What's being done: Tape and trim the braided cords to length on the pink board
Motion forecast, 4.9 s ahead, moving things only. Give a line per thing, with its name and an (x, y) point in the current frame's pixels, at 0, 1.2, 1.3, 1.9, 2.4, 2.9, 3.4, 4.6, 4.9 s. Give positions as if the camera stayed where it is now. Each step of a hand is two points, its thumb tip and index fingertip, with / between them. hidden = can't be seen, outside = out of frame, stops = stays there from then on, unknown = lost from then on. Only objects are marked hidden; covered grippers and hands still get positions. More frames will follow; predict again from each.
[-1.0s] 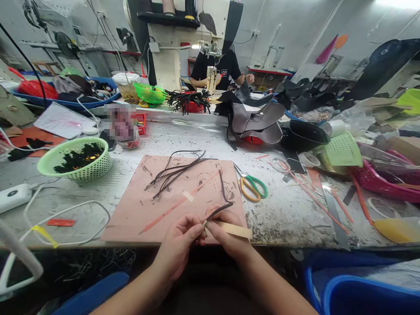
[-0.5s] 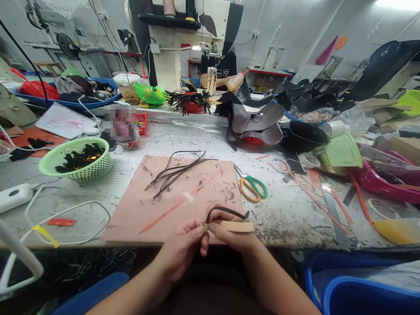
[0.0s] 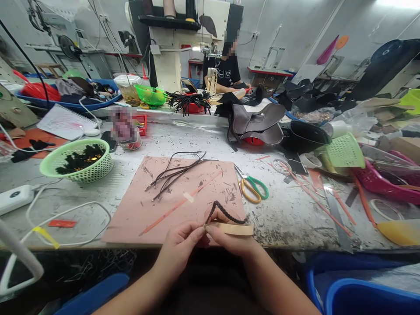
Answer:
dark braided cord: (220, 208) (200, 209) (201, 207) (197, 227) (215, 191) (213, 182) (208, 188) (204, 191) (194, 191)
roll of beige masking tape: (236, 229) (285, 191) (283, 193) (284, 206) stops
scissors with green and yellow handles: (249, 184) (249, 184) (249, 184) (249, 184) (243, 184) (261, 182) (264, 204) (206, 243) (209, 190)
left hand: (206, 228)/(207, 240) (200, 221)/(198, 231) (199, 220)/(195, 230) (199, 229)/(197, 246) (185, 217)/(179, 231) (181, 218)/(183, 226) (179, 216)/(180, 225) (171, 218)/(173, 225) (160, 222)/(159, 224)
right hand: (206, 225)/(207, 226) (271, 192)/(277, 197) (269, 193)/(272, 197) (197, 231)/(200, 237) (245, 177)/(243, 175) (260, 192)/(269, 177) (259, 211)/(254, 196) (202, 257)/(201, 247) (217, 197)/(208, 184)

